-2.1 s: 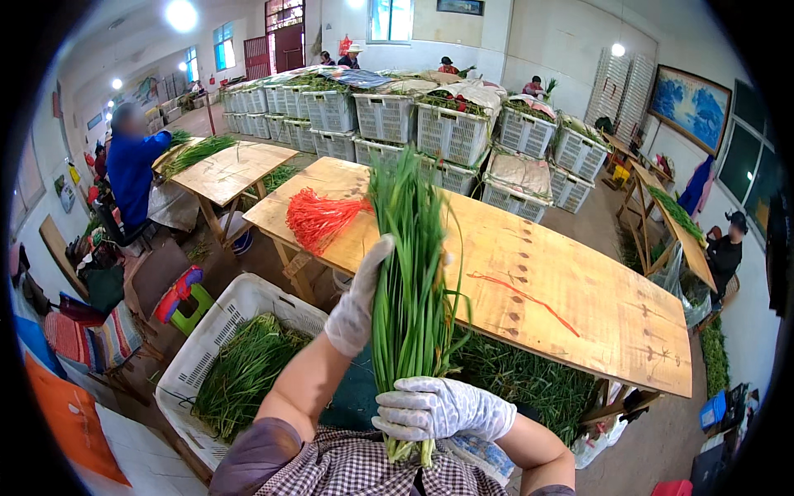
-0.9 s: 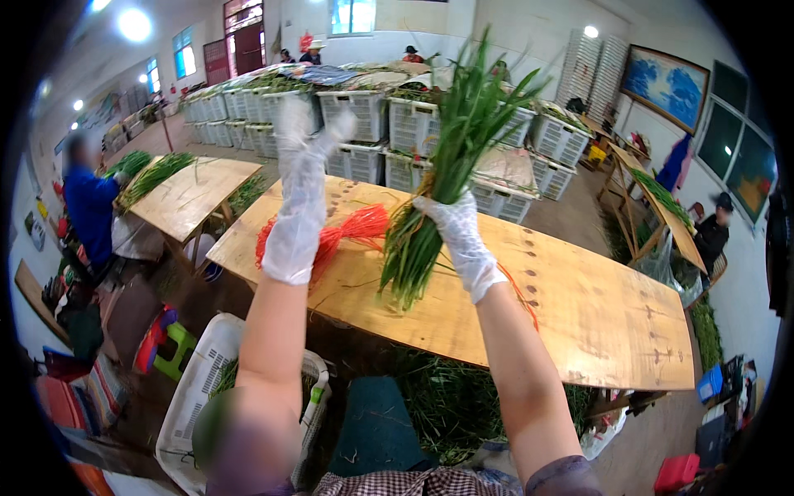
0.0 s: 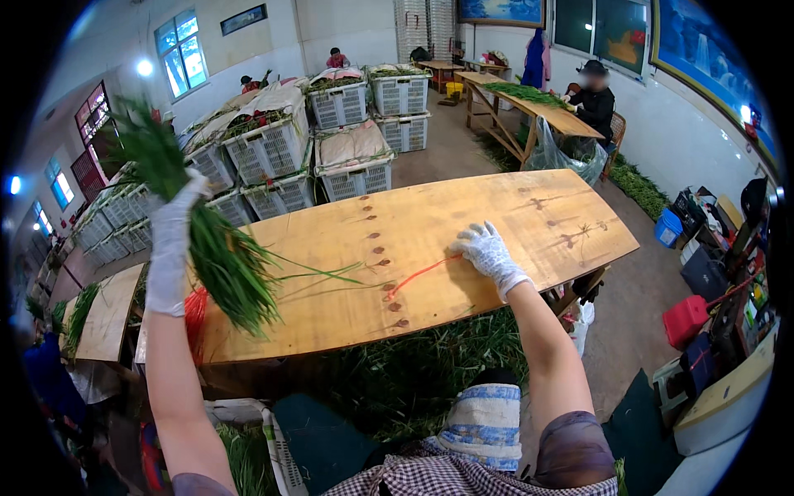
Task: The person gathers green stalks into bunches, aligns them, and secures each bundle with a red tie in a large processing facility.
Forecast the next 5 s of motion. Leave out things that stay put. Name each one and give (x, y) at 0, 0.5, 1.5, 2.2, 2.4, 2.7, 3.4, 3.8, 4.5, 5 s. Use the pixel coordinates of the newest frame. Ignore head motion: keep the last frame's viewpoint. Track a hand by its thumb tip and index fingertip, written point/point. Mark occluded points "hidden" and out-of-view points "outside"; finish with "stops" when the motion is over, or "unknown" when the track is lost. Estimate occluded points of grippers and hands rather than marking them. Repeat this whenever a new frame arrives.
bunch of green stalks: (198, 229) (155, 272) (251, 452) (240, 444) (244, 437) (233, 427) (240, 418) (243, 409) (243, 412) (230, 421)
single red tie: (424, 269) (430, 278) (430, 278) (399, 334) (448, 282) (451, 292) (430, 269) stops
left hand: (206, 183)/(202, 180) (121, 213)/(131, 221) (165, 447)/(180, 465) (163, 424)/(175, 443) (164, 418)/(178, 438) (168, 411)/(179, 429) (155, 403)/(168, 420) (161, 383)/(170, 401) (164, 389)/(175, 406) (147, 404)/(161, 420)
right hand: (466, 253)/(458, 242) (354, 391)/(343, 362) (361, 347)/(350, 325) (390, 304)/(386, 296) (430, 250)/(425, 243) (464, 263)/(450, 254) (434, 296)/(432, 282) (348, 405)/(343, 390) (335, 402)/(326, 387) (417, 375)/(415, 361)

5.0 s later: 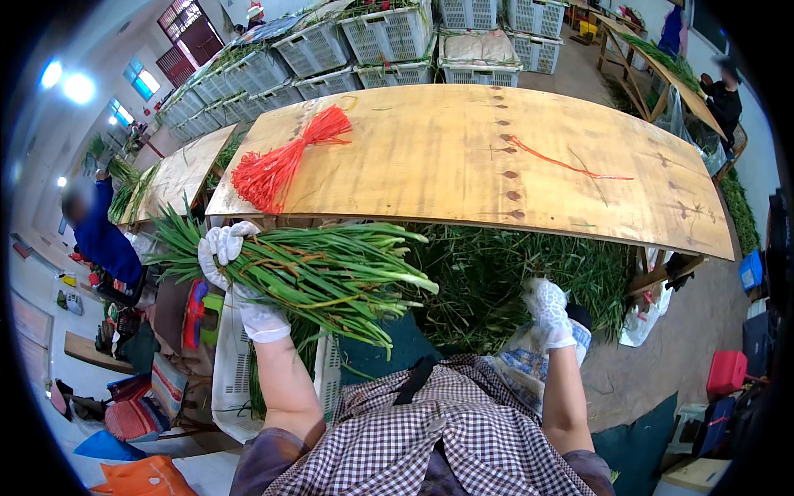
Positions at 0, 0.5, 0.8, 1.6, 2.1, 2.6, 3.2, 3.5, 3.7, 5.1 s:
bunch of green stalks: (298, 270) (304, 288) (309, 291) (307, 301) (316, 294) (316, 287) (314, 271) (314, 276) (313, 281) (313, 232)
left hand: (204, 237)/(215, 257) (183, 262)/(198, 274) (190, 265)/(205, 280) (190, 272)/(206, 283) (202, 243)/(217, 257) (203, 234)/(217, 250) (190, 243)/(206, 253) (195, 248)/(211, 264) (198, 252)/(213, 267) (195, 193)/(212, 209)
right hand: (512, 279)/(514, 265) (488, 250)/(481, 239) (445, 270)/(430, 255) (429, 276)/(420, 259) (461, 256)/(442, 265) (495, 234)/(486, 232) (444, 267)/(438, 255) (442, 273)/(432, 262) (440, 272)/(433, 269) (428, 248)/(427, 229)

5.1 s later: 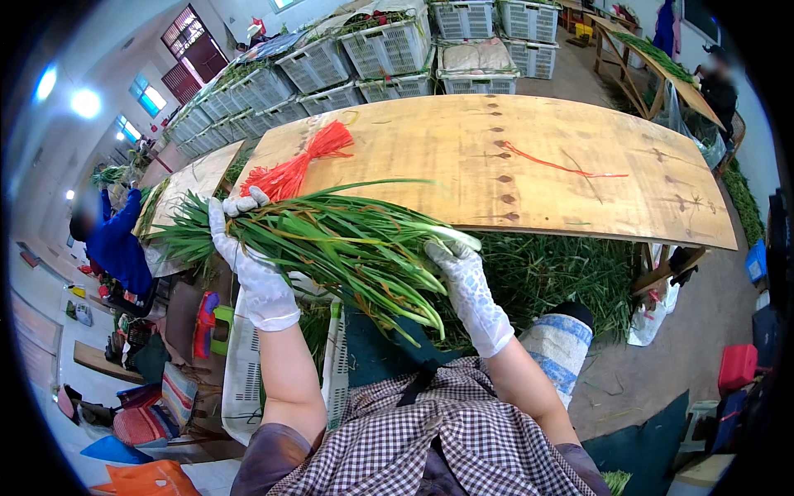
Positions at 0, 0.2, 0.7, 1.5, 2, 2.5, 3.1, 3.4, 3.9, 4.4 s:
bunch of green stalks: (316, 238) (305, 247) (322, 283) (273, 268) (296, 235) (298, 160) (256, 198) (243, 217) (285, 204) (294, 222)
single green stalk: hidden hidden hidden hidden hidden (444, 207) (499, 247) hidden hidden hidden
left hand: (208, 203)/(224, 217) (202, 210)/(216, 219) (213, 224)/(226, 237) (176, 264)/(182, 253) (184, 206)/(204, 208) (298, 72)/(291, 80) (161, 129)/(169, 139) (147, 164)/(155, 175) (197, 155)/(211, 163) (196, 187)/(207, 193)
right hand: (424, 251)/(424, 234) (436, 251)/(439, 227) (465, 307)/(458, 314) (527, 292)/(525, 278) (463, 238)/(452, 238) (480, 228)/(479, 223) (503, 277)/(495, 249) (515, 288)/(522, 278) (433, 209)/(424, 205) (394, 257)/(402, 239)

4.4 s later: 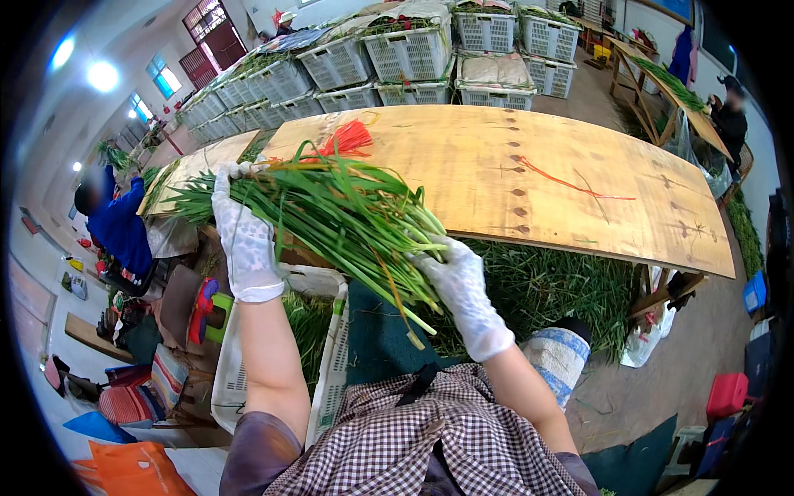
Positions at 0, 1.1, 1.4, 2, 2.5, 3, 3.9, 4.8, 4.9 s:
bunch of green stalks: (316, 211) (333, 220) (331, 217) (327, 203) (319, 178) (330, 172) (322, 184) (397, 129) (393, 131)
left hand: (220, 164)/(231, 171) (236, 171)/(249, 176) (236, 182)/(246, 177) (229, 172)/(240, 172) (221, 146)/(231, 149) (217, 144)/(228, 144) (221, 153)/(238, 153) (278, 76)/(306, 69) (276, 77)/(306, 72)
right hand: (413, 256)/(421, 240) (447, 263)/(453, 251) (445, 274)/(446, 254) (414, 275)/(421, 267) (463, 294)/(466, 278) (450, 252)/(443, 239) (475, 254)/(477, 246) (475, 248)/(457, 234) (473, 246)/(456, 229)

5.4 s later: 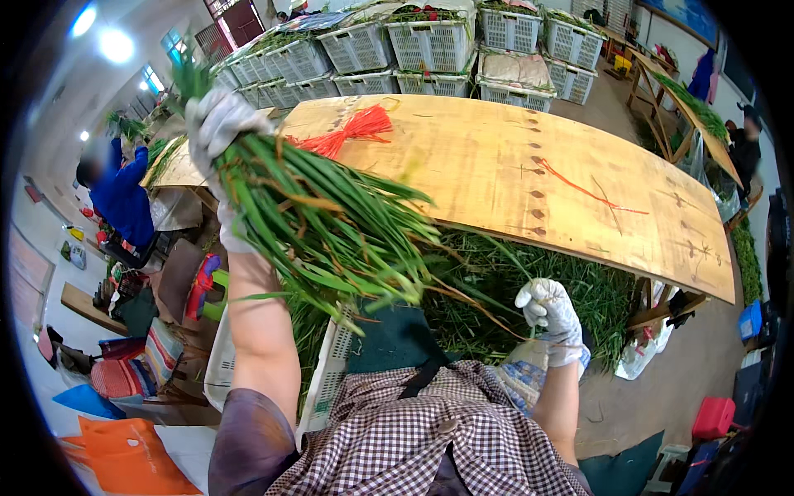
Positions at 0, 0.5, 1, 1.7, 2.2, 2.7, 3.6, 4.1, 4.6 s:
bunch of green stalks: (298, 198) (301, 247) (318, 248) (315, 248) (312, 243) (324, 241) (328, 232) (342, 234) (347, 232)
left hand: (190, 103)/(200, 127) (188, 180)/(201, 193) (208, 184)/(220, 197) (212, 186)/(222, 199) (215, 191)/(226, 204) (233, 187)/(244, 204) (267, 171)/(282, 180) (252, 187)/(263, 189) (262, 189)/(275, 189)
right hand: (525, 285)/(515, 295) (461, 288)/(452, 281) (446, 280)/(440, 270) (440, 289)/(430, 290) (437, 292)/(441, 269) (441, 283)/(435, 271) (437, 259)/(436, 241) (462, 296)/(460, 288) (488, 266)/(470, 258)

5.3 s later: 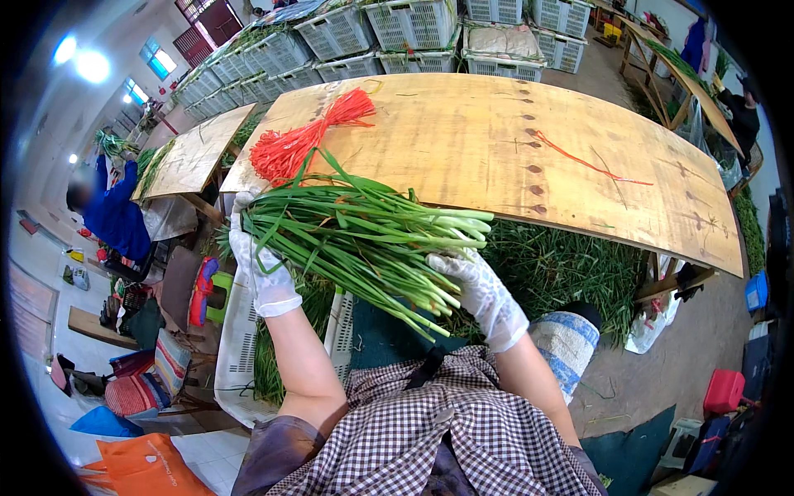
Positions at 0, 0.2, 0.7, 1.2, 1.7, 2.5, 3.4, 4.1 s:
bunch of green stalks: (341, 233) (336, 239) (334, 234) (320, 229) (333, 230) (340, 220) (328, 216) (331, 212)
left hand: (236, 204)/(245, 197) (238, 200)/(247, 196) (231, 202)/(236, 197) (227, 205)/(226, 198) (226, 201)/(234, 190) (236, 192)/(242, 180) (238, 199)/(236, 189) (231, 184)/(234, 182)
right hand: (434, 258)/(424, 236) (477, 266)/(467, 258) (421, 275)/(418, 261) (475, 279)/(479, 279) (434, 267)/(429, 252) (511, 267)/(511, 262) (477, 284)/(482, 263) (473, 282)/(475, 279)

